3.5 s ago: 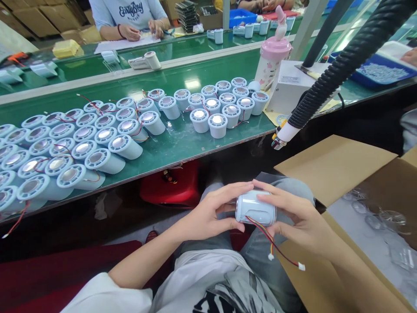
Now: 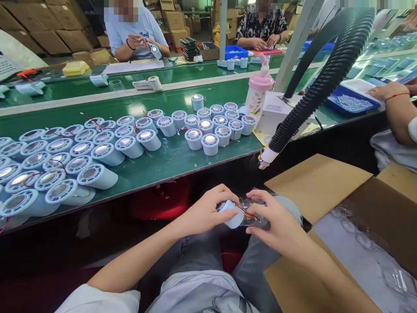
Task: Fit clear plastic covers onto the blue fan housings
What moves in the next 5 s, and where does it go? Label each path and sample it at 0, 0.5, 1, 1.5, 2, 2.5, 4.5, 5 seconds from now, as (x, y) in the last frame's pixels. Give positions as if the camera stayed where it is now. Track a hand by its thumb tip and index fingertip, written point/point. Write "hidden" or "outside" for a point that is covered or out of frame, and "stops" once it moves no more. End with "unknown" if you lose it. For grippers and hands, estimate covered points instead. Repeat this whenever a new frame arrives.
blue fan housing: (231, 214) (241, 214) (236, 215) (236, 218) (238, 220) (238, 222) (215, 99) (215, 99)
clear plastic cover: (253, 213) (247, 215) (243, 216) (243, 219) (245, 222) (245, 224) (215, 101) (215, 101)
left hand: (239, 212)/(241, 208) (243, 235)/(246, 198) (238, 240)/(242, 194) (237, 247)/(246, 198) (236, 248)/(247, 201) (235, 251)/(248, 206) unknown
right hand: (251, 223)/(247, 222) (260, 200)/(259, 211) (249, 231)/(247, 207) (251, 224)/(248, 207) (253, 207)/(249, 210) (251, 200)/(247, 226) unknown

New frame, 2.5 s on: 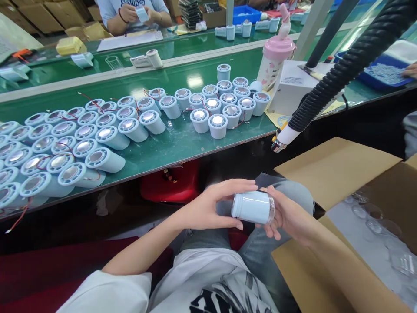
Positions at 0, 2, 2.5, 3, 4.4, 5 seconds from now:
blue fan housing: (251, 207) (225, 64) stops
clear plastic cover: (256, 208) (225, 67) stops
blue fan housing: (152, 122) hidden (144, 126) (192, 153) (252, 202) (286, 206)
clear plastic cover: hidden hidden hidden hidden (261, 204) (294, 208)

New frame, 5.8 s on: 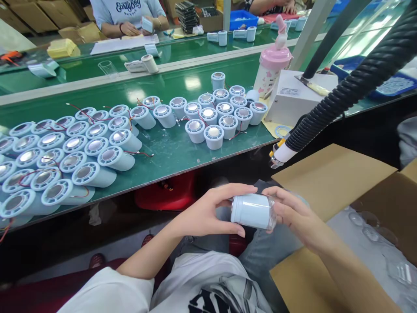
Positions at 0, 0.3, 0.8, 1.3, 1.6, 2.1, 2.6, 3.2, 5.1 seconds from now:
blue fan housing: (250, 211) (254, 213) (252, 209) (256, 212) (254, 216) (262, 179) (260, 173) (257, 164) (188, 76)
clear plastic cover: (256, 212) (260, 214) (257, 210) (260, 213) (258, 216) (266, 181) (264, 175) (259, 166) (188, 79)
left hand: (247, 240)/(258, 191) (249, 245)/(262, 195) (252, 236)/(256, 192) (248, 240)/(259, 189) (242, 249)/(257, 190) (257, 192)/(265, 167) (255, 183)/(262, 162) (257, 173)/(265, 155) (181, 75)/(176, 70)
right hand: (269, 201)/(261, 199) (273, 194)/(263, 208) (275, 204)/(264, 200) (272, 232)/(264, 199) (267, 233)/(258, 217) (265, 197)/(270, 179) (265, 190)/(270, 170) (257, 184)/(266, 164) unknown

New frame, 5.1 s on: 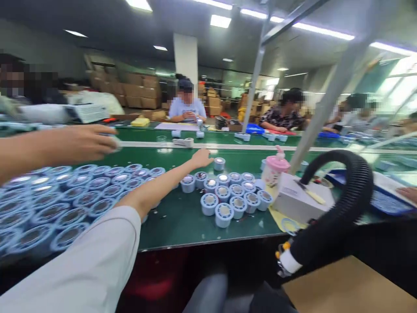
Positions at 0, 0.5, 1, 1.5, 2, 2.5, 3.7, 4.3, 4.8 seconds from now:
blue fan housing: hidden hidden (216, 303) (249, 307) outside (260, 305) outside outside outside
clear plastic cover: hidden hidden hidden outside outside (267, 312) outside outside outside

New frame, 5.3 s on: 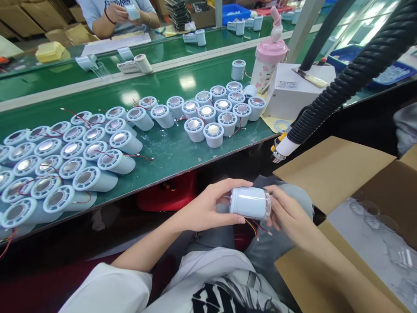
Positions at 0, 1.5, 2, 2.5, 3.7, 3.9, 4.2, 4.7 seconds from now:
blue fan housing: (248, 203) hidden (245, 66) stops
clear plastic cover: (253, 203) hidden (245, 68) stops
blue fan housing: (116, 162) hidden (86, 166) (172, 197) (242, 200) (246, 198) stops

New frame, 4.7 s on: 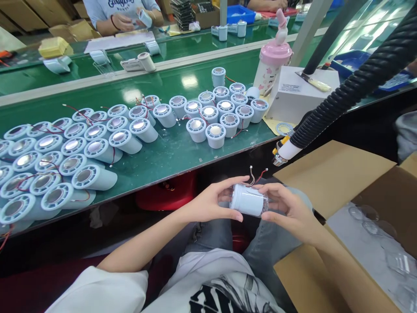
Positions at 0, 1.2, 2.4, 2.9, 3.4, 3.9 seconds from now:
blue fan housing: (247, 201) (254, 193) (246, 201) (250, 206) (251, 210) (250, 212)
clear plastic cover: (253, 203) (259, 196) (254, 202) (257, 208) (257, 212) (256, 213)
left hand: (245, 220)/(250, 178) (248, 212)/(258, 176) (243, 224)/(255, 183) (244, 235)/(260, 187) (244, 238)/(261, 191) (242, 241)/(259, 195)
right hand: (260, 213)/(259, 195) (270, 199)/(267, 190) (260, 211)/(258, 194) (268, 215)/(263, 198) (272, 203)/(262, 200) (265, 191)/(253, 217)

